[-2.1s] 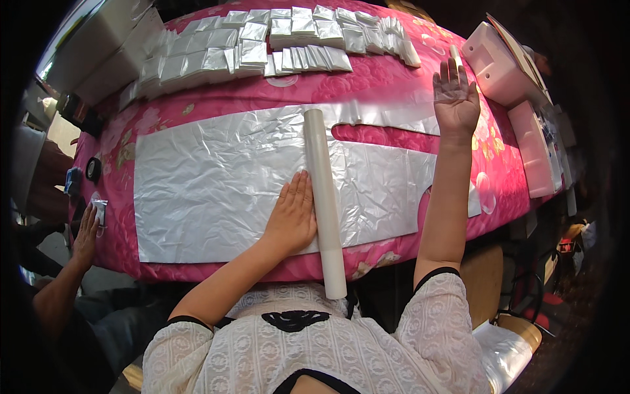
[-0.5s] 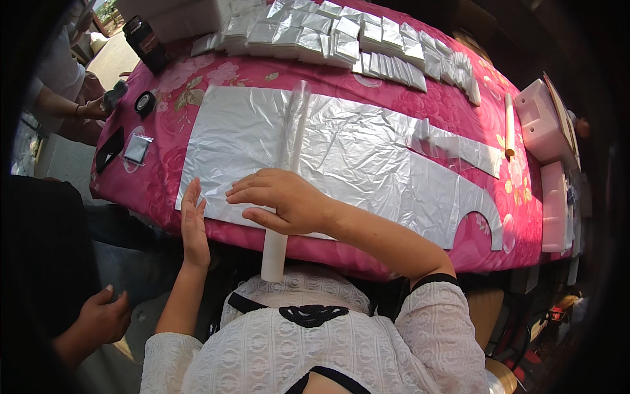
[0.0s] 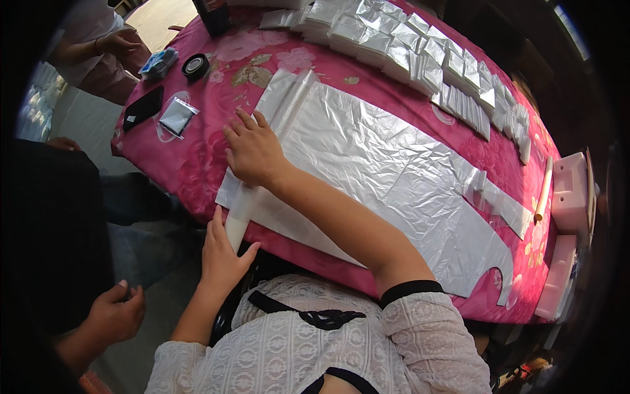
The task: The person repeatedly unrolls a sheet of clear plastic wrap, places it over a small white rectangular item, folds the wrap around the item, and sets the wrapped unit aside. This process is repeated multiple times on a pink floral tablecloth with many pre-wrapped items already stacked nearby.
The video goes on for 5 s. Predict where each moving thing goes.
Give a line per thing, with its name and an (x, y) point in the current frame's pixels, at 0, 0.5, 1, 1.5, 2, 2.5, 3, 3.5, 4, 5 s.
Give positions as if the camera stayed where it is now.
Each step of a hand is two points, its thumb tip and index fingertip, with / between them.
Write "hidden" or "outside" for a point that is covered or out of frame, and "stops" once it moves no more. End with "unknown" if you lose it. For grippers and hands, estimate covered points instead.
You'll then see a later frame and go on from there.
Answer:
white plastic rolling tube: (261, 158) (329, 170) (392, 212) (352, 229) (333, 238) (325, 245) (374, 231) (392, 223) (473, 209) (419, 157)
translucent white plastic apron: (268, 138) (339, 140) (415, 191) (374, 217) (362, 223) (420, 192) (394, 194) (402, 199) (398, 203) (384, 214)
left hand: (250, 243)/(220, 207) (299, 265)/(320, 237) (353, 290)/(366, 270) (315, 257)/(320, 267) (295, 271)/(303, 283) (267, 290)/(273, 287) (352, 237)/(369, 212) (358, 294)/(379, 252) (362, 300)/(383, 258) (344, 285)/(366, 274)
right hand: (233, 153)/(230, 122) (332, 111)/(326, 102) (414, 175)/(408, 157) (416, 166)/(413, 162) (410, 181)/(405, 187) (471, 167)/(468, 171) (444, 157)/(441, 158) (444, 151)/(446, 144) (464, 219)/(477, 201) (420, 173)/(425, 149)

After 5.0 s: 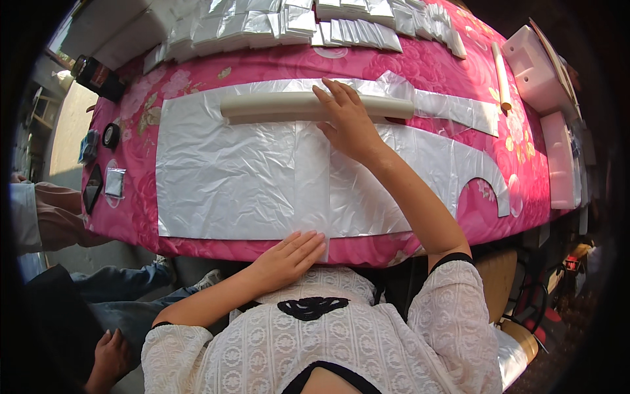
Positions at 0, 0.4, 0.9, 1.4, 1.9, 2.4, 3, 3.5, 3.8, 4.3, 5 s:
translucent white plastic apron: (312, 177) (314, 186) (314, 190) (314, 152) (316, 150) (319, 162) (310, 172) (315, 170) (316, 174) (310, 163) (319, 152)
left hand: (305, 264)/(320, 245) (295, 264)/(304, 255) (296, 234)/(308, 197) (308, 196)/(301, 158) (314, 202)/(313, 161) (300, 201)/(313, 179) (299, 185)/(285, 149) (331, 196)/(314, 145) (340, 206)/(312, 147) (284, 233)/(286, 225) (264, 250)/(260, 227)
right hand: (327, 120)/(317, 95) (335, 217)/(312, 199) (332, 207)/(316, 195) (325, 169)/(331, 180) (328, 180)/(323, 148) (336, 177)/(320, 168) (327, 180)/(330, 185) (325, 174)/(334, 186) (324, 182)/(334, 186) (287, 178)/(287, 145) (336, 143)/(336, 136)

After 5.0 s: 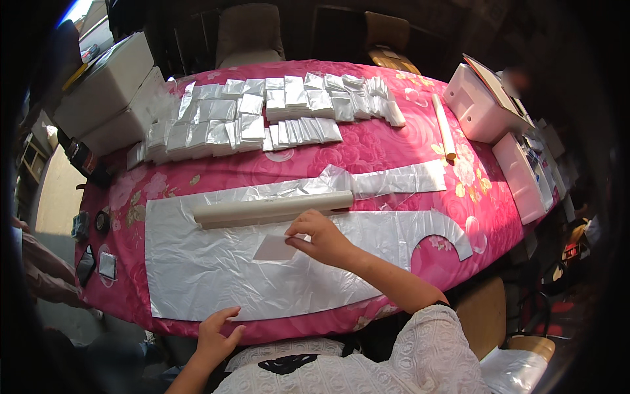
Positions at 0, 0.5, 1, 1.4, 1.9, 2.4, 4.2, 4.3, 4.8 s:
white plastic rolling tube: (274, 207) (274, 207) (276, 223) (401, 228) (357, 277) (323, 277) (330, 274) stops
translucent white plastic apron: (276, 248) (334, 132) stops
translucent white plastic apron: (310, 271) (310, 271) (310, 271) (310, 271) (310, 271) (310, 271) (303, 245) (306, 251) (293, 262)
left hand: (243, 328)/(237, 310) (241, 301)/(238, 282) (257, 294)/(258, 273) (264, 318)/(263, 298) (229, 303)/(214, 282) (222, 286)/(199, 259) (340, 299)/(339, 264) (347, 299)/(344, 265) (223, 280)/(227, 281)
right hand: (290, 239)/(289, 233) (341, 135)/(350, 130) (323, 247)/(318, 219) (400, 259)/(416, 233) (364, 299)/(377, 264) (315, 306)/(333, 270) (457, 233)/(459, 232) (431, 238)/(434, 239) (325, 332)/(339, 319)

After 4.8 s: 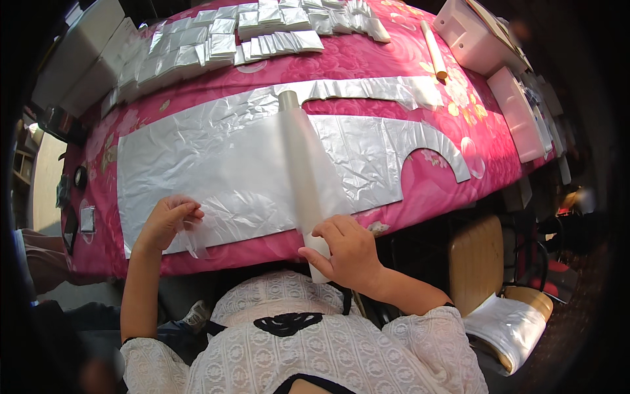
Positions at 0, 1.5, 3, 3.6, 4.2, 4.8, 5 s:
white plastic rolling tube: (304, 182) (303, 185) (303, 185) (291, 185) (183, 204) (144, 206) (159, 185)
translucent white plastic apron: (266, 177) (264, 169) (216, 167) (209, 175) (166, 188) (143, 178) (159, 148)
left hand: (191, 204)/(196, 206) (291, 197)/(285, 161) (295, 191)/(286, 160) (243, 206)/(222, 163) (157, 283)/(148, 257) (178, 277)/(164, 257) (179, 290)/(192, 248)
right hand: (302, 252)/(318, 236) (300, 152)/(318, 174) (177, 237)/(155, 195) (286, 211)/(270, 175) (194, 215)/(174, 193) (129, 203)/(140, 155) (129, 169)/(142, 135)

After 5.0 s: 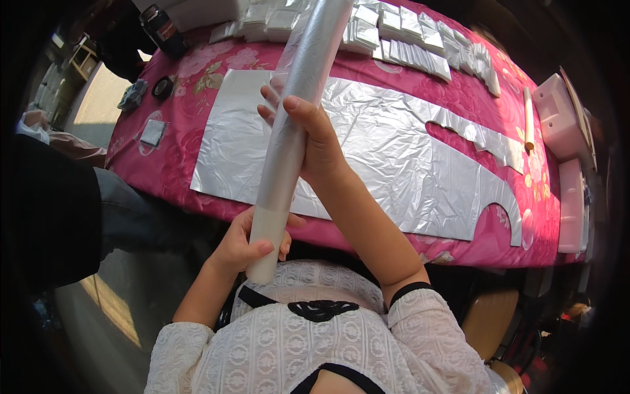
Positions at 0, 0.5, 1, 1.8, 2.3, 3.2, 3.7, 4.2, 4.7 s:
white plastic rolling tube: (291, 133) (361, 147) (327, 131) (345, 140) (326, 209) (312, 221) (273, 261) (361, 175) (360, 170)
translucent white plastic apron: (300, 98) (381, 118) (353, 113) (358, 134) (348, 191) (338, 199) (400, 162) (370, 163) (365, 156)
left hand: (269, 246)/(291, 209) (339, 242)/(344, 212) (320, 227)/(323, 203) (301, 198)/(339, 209) (297, 250)/(297, 251) (287, 254)/(295, 260) (239, 288)/(248, 276) (351, 209)/(363, 182) (355, 264)/(364, 215)
right hand: (286, 103)/(284, 77) (390, 126)/(347, 100) (355, 182)/(347, 161) (329, 216)/(334, 199) (293, 241)/(305, 224) (380, 151)/(380, 159) (455, 128)/(454, 132) (402, 115)/(402, 121) (388, 133)/(390, 119)

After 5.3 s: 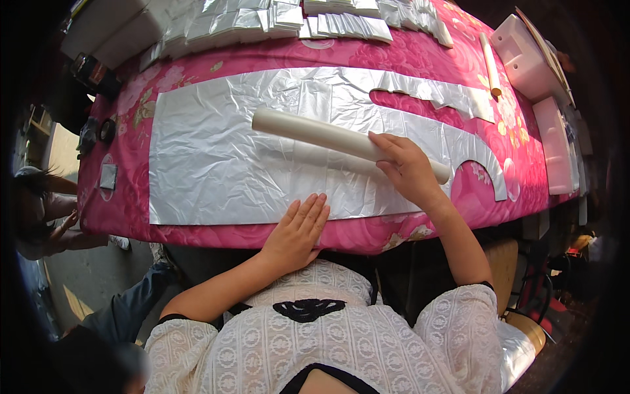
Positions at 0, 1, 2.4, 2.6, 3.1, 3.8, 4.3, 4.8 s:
white plastic rolling tube: (352, 144) (309, 93) stops
translucent white plastic apron: (310, 163) (308, 177) (308, 145) (310, 147) (309, 177) (305, 152) stops
left hand: (321, 248)/(325, 208) (294, 255)/(305, 243) (312, 192)/(308, 158) (302, 179)/(307, 154) (290, 209)/(305, 186) (296, 165)/(282, 127) (336, 186)/(303, 131) (310, 187)/(287, 148)
right hand: (382, 164)/(373, 136) (331, 206)/(308, 192) (323, 168)/(321, 139) (330, 157)/(317, 139) (329, 190)/(317, 182) (318, 152)/(328, 167) (318, 161)/(326, 167) (305, 156)/(304, 138)

